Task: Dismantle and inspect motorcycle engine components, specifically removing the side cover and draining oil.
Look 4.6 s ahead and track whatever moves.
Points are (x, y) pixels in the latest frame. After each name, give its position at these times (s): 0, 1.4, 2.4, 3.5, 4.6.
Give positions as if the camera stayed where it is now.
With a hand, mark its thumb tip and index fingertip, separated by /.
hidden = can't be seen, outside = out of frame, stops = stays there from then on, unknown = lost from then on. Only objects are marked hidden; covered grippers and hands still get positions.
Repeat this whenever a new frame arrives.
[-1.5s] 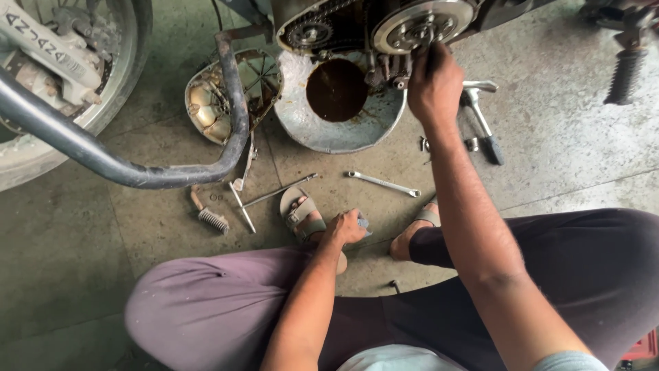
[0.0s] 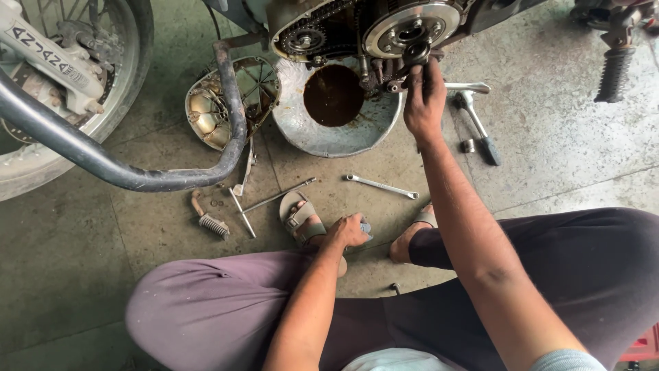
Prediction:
round metal clutch bearing: (416, 54) (353, 157) (452, 125) hidden hidden
dark blue-grey rag: (366, 229) (357, 221) (373, 217) (473, 177) (595, 334)
left hand: (367, 232)/(362, 220) (357, 158)/(355, 147) (362, 223)/(365, 205) (424, 239)/(415, 207) (334, 161)/(329, 137)
right hand: (415, 66)/(409, 62) (382, 150)/(381, 148) (462, 118)/(468, 122) (466, 148)/(475, 129) (547, 309)/(577, 289)

